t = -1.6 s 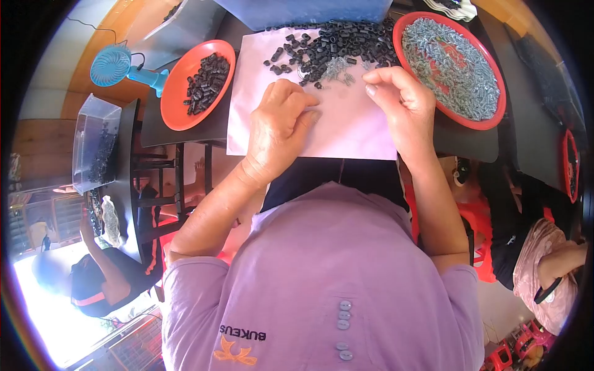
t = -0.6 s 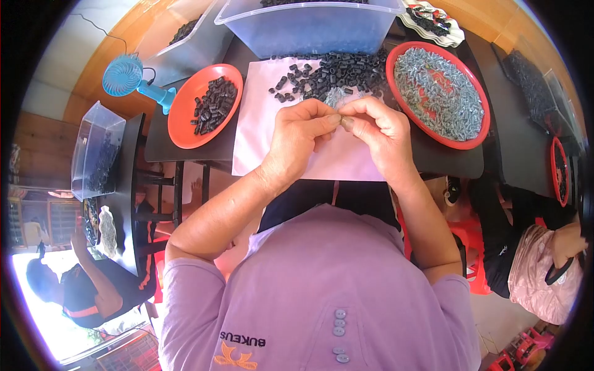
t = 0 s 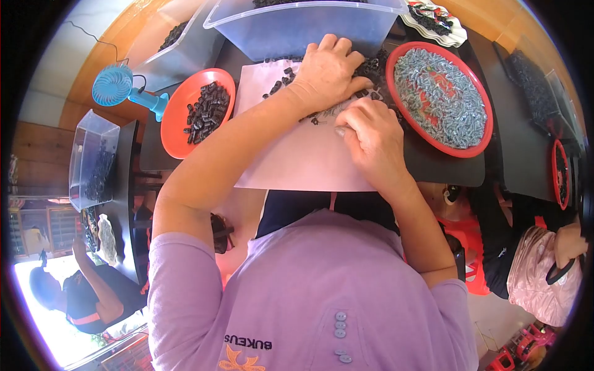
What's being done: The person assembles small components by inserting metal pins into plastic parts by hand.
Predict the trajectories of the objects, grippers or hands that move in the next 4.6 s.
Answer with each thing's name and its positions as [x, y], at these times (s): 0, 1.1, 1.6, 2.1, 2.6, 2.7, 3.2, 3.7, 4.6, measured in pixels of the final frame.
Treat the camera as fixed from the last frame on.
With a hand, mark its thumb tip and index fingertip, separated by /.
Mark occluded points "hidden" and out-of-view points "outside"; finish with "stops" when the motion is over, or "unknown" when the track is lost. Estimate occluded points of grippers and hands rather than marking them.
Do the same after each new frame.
black plastic shell: hidden hidden [277, 143] [279, 143] [297, 153] [299, 154] [300, 153] [310, 160] [246, 144]
left hand: [364, 82]/[359, 60] [327, 95]/[324, 87] [270, 148]/[269, 139] [273, 145]/[275, 138] [293, 158]/[291, 152] [295, 158]/[295, 154] [291, 153]/[288, 137] [298, 163]/[308, 158] [238, 148]/[248, 142]
right hand: [346, 129]/[344, 124] [347, 130]/[347, 126] [346, 131]/[347, 126] [340, 134]/[341, 133] [303, 150]/[298, 145] [303, 151]/[297, 147] [305, 153]/[298, 148] [316, 164]/[303, 158] [269, 118]/[270, 111]

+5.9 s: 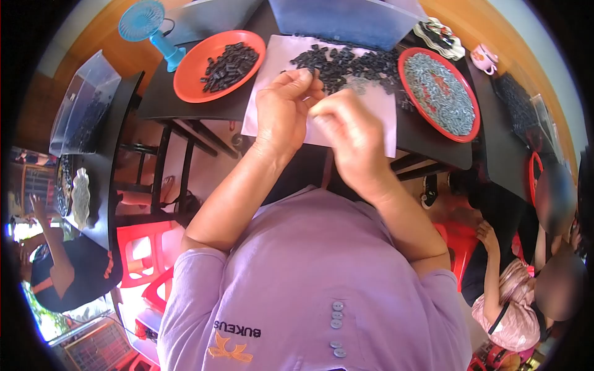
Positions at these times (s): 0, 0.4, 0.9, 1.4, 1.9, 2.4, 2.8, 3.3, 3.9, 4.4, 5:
black plastic shell: [311, 71] [318, 91] [325, 103] [324, 105] [325, 103] stops
left hand: [304, 72]/[312, 73] [312, 94]/[317, 93] [318, 102]/[323, 102] [319, 104]/[324, 105] [324, 104]/[325, 106] [327, 103]/[328, 101] [325, 100]/[326, 100] [321, 101]/[325, 101] [321, 104]/[324, 101] stops
right hand: [322, 114]/[321, 112] [330, 88]/[327, 86] [329, 94]/[325, 89] [328, 99]/[324, 91] [336, 97]/[329, 92] [339, 99]/[328, 94] [338, 96]/[326, 90] [333, 96]/[321, 91] [328, 94]/[316, 88] [329, 95]/[311, 91] [332, 94]/[317, 88]

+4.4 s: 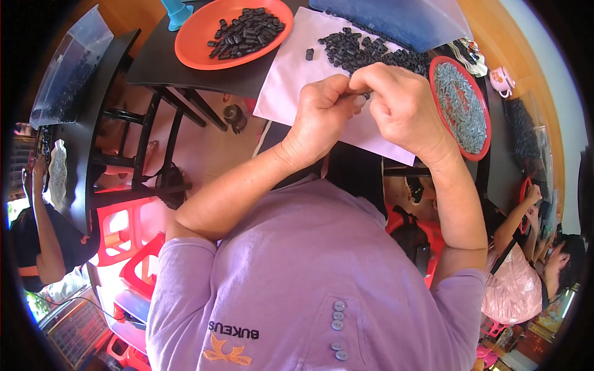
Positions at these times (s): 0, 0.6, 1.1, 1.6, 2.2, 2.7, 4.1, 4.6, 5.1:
right hand: [375, 93]/[361, 85] [377, 93]/[367, 84] [363, 102]/[362, 97] [378, 90]/[366, 83] [385, 89]/[376, 82] [381, 93]/[375, 85] [377, 96]/[369, 83] [360, 109]/[365, 91] [359, 104]/[360, 90]

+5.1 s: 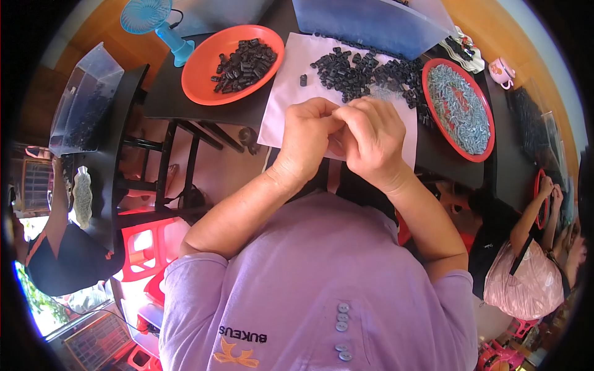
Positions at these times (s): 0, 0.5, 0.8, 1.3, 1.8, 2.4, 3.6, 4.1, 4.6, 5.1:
black plastic shell: [303, 80] [303, 80] [303, 80] [303, 80] [303, 80] [303, 80] [339, 101] [347, 105] [351, 107] [336, 113]
left hand: [344, 117]/[346, 118] [345, 118]/[347, 122] [345, 112]/[349, 116] [319, 114]/[328, 112] [253, 60]/[252, 55] [358, 106]/[365, 102] [334, 101]/[332, 103] [342, 103]/[348, 111] [344, 103]/[349, 110] [330, 114]/[333, 119]
right hand: [347, 124]/[344, 113] [350, 123]/[351, 118] [346, 121]/[347, 113] [316, 126]/[324, 110] [378, 115]/[370, 107] [398, 118]/[396, 114] [366, 106]/[367, 99] [361, 105]/[357, 100] [359, 112]/[353, 103] [320, 68]/[318, 70]

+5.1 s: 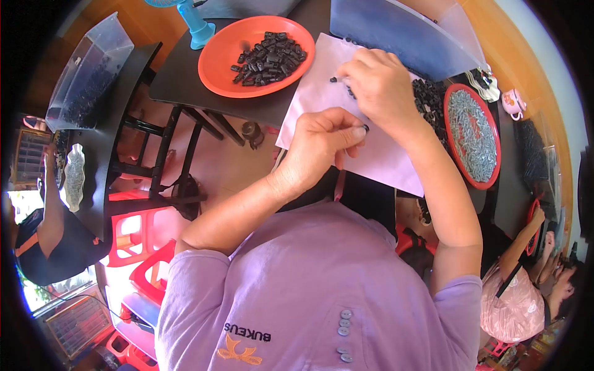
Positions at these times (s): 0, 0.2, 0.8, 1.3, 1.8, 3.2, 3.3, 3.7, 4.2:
black plastic shell: [366, 128] [363, 130] [335, 127] [333, 118] [324, 75] [377, 119] [380, 120] [381, 124] hidden
left hand: [362, 128]/[362, 133] [360, 131]/[360, 136] [329, 124]/[335, 131] [328, 122]/[332, 123] [316, 78]/[326, 79] [373, 123]/[375, 125] [374, 124]/[376, 125] [377, 128]/[378, 129] [372, 131]/[374, 132]
right hand: [356, 78]/[352, 79] [339, 78]/[338, 78] [334, 83]/[331, 83] [337, 88]/[333, 85] [344, 104]/[339, 98] [392, 118]/[389, 110] [395, 119]/[391, 112] [396, 121]/[387, 112] [386, 130]/[384, 131]

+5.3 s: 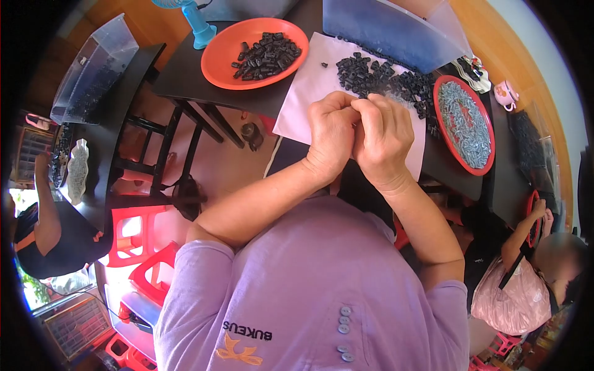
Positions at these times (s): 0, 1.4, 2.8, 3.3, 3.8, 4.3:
left hand: [357, 110]/[364, 109] [443, 280]/[414, 254] unknown
right hand: [358, 116]/[361, 100] [411, 115]/[413, 103] unknown

